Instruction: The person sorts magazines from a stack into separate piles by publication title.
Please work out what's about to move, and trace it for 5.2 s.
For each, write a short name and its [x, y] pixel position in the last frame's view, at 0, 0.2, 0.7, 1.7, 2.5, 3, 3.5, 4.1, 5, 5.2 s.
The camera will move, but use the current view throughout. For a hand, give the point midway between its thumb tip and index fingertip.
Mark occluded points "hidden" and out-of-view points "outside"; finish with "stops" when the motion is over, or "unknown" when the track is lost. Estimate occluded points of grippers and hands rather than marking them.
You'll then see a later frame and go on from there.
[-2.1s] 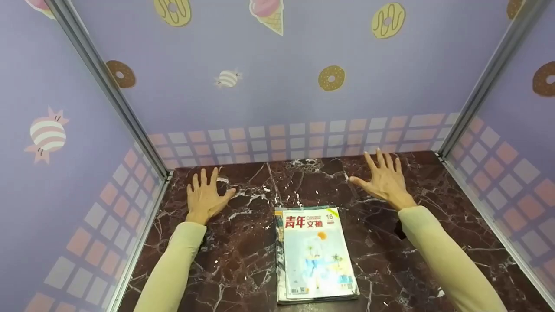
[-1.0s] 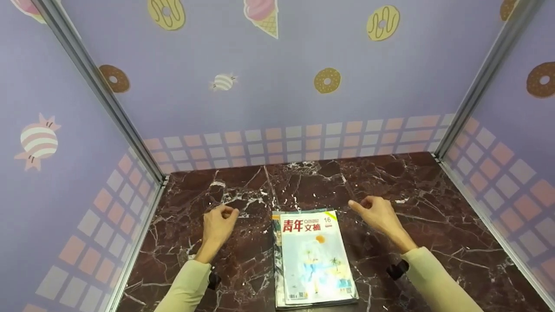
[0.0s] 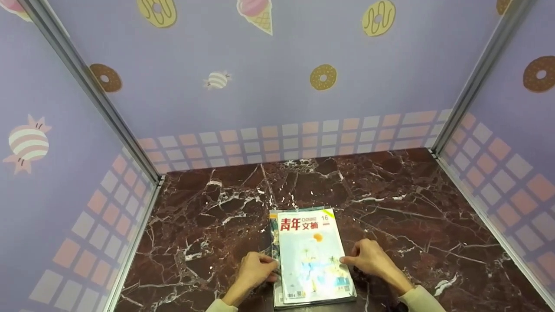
white magazine with red title and beach illustration: [314, 253] [313, 253] [317, 255] [317, 253] [309, 218] [300, 193] [298, 182] stops
left hand: [275, 260] [277, 263] [283, 268] [298, 280] [286, 239] [277, 211] [278, 198] [275, 196] stops
right hand: [343, 257] [342, 265] [342, 273] [347, 268] [334, 232] [323, 202] [318, 189] stops

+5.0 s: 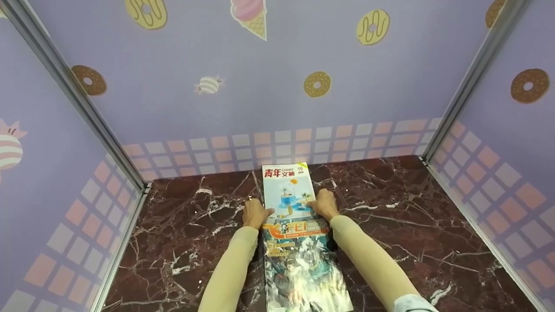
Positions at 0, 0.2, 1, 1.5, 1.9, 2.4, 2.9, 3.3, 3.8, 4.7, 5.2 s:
teal magazine with orange title: [304, 264] [304, 264] [304, 264] [304, 264] [304, 264] [304, 264] [304, 264] [305, 267] [305, 267] [309, 265] [318, 261]
left hand: [267, 208] [266, 209] [265, 205] [275, 225] [274, 244] [266, 271] [272, 291] [272, 299] [272, 302] [276, 300] [287, 295]
right hand: [308, 200] [309, 201] [318, 201] [320, 217] [324, 236] [331, 259] [337, 279] [335, 284] [336, 290] [341, 290] [348, 285]

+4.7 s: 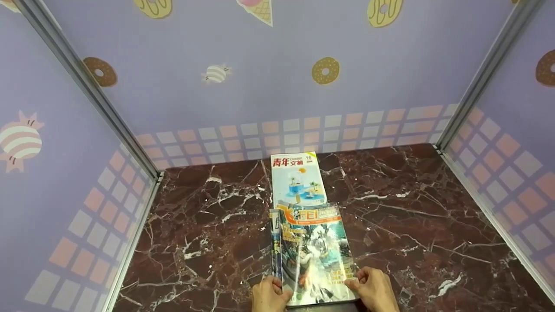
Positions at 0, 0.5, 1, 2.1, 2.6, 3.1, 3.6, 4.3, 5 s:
teal magazine with orange title: [316, 253] [325, 249] [336, 235] [352, 187] [354, 177] [355, 174] [353, 176] [356, 177] [358, 178]
left hand: [283, 285] [294, 281] [305, 264] [324, 210] [330, 198] [333, 193] [334, 195] [333, 193] [325, 201]
right hand: [347, 278] [354, 273] [365, 259] [381, 204] [384, 190] [384, 184] [388, 189] [389, 193] [373, 212]

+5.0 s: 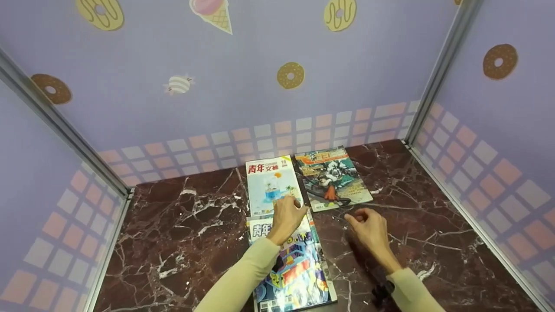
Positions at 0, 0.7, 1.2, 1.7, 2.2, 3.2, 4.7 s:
purple and blue illustrated magazine: [287, 262] [287, 262] [287, 262] [287, 261] [284, 262] [282, 263] [263, 233]
left hand: [300, 204] [275, 253] [261, 285] [258, 291] [256, 293] [255, 293] [236, 267]
right hand: [347, 211] [320, 263] [314, 280] [317, 285] [314, 285] [311, 286] [294, 254]

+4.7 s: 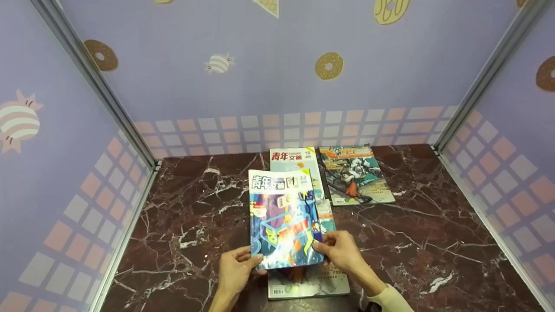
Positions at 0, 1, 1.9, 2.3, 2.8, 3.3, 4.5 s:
purple and blue illustrated magazine: [284, 218] [251, 184] [240, 179] stops
left hand: [256, 247] [226, 206] [217, 196] [217, 198] [214, 200] [216, 191] [251, 226]
right hand: [313, 243] [276, 203] [261, 189] [261, 189] [258, 190] [264, 193] [305, 223]

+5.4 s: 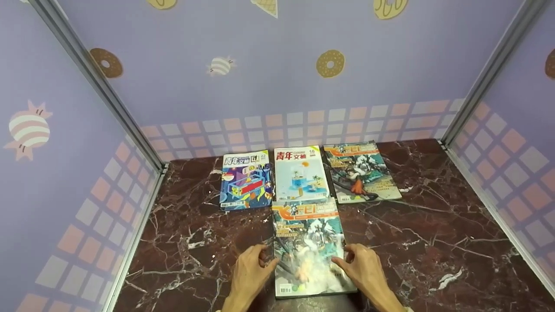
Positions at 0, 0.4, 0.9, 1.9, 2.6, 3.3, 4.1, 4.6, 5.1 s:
teal magazine with orange title: [311, 245] [311, 245] [312, 245] [312, 245] [312, 246] [314, 245] [321, 244] [330, 240] [339, 226]
left hand: [270, 250] [273, 260] [278, 270] [279, 274] [282, 274] [283, 271] [290, 271] [298, 263] [308, 250]
right hand: [334, 252] [339, 261] [340, 264] [342, 268] [343, 268] [344, 267] [350, 266] [360, 262] [369, 248]

